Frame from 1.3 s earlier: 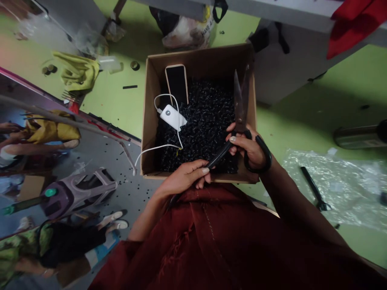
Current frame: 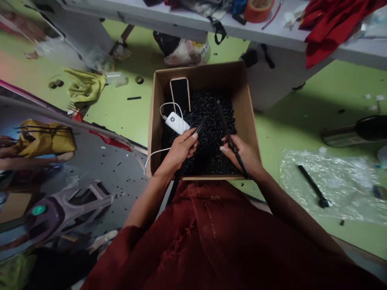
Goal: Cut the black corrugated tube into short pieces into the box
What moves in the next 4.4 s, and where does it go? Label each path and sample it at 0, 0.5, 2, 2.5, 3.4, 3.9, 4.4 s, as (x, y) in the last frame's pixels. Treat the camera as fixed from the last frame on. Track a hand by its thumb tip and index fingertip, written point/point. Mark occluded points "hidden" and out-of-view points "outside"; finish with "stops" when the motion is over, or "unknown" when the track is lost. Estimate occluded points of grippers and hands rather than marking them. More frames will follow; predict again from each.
large black-handled scissors: (230, 139) (222, 145) (221, 140) (222, 141) (223, 142) (219, 145) (228, 137)
right hand: (221, 149)/(221, 142) (217, 149)/(216, 144) (213, 145)/(214, 141) (220, 147)/(218, 145) (222, 146)/(219, 146) (217, 149)/(215, 146) (222, 141)/(222, 137)

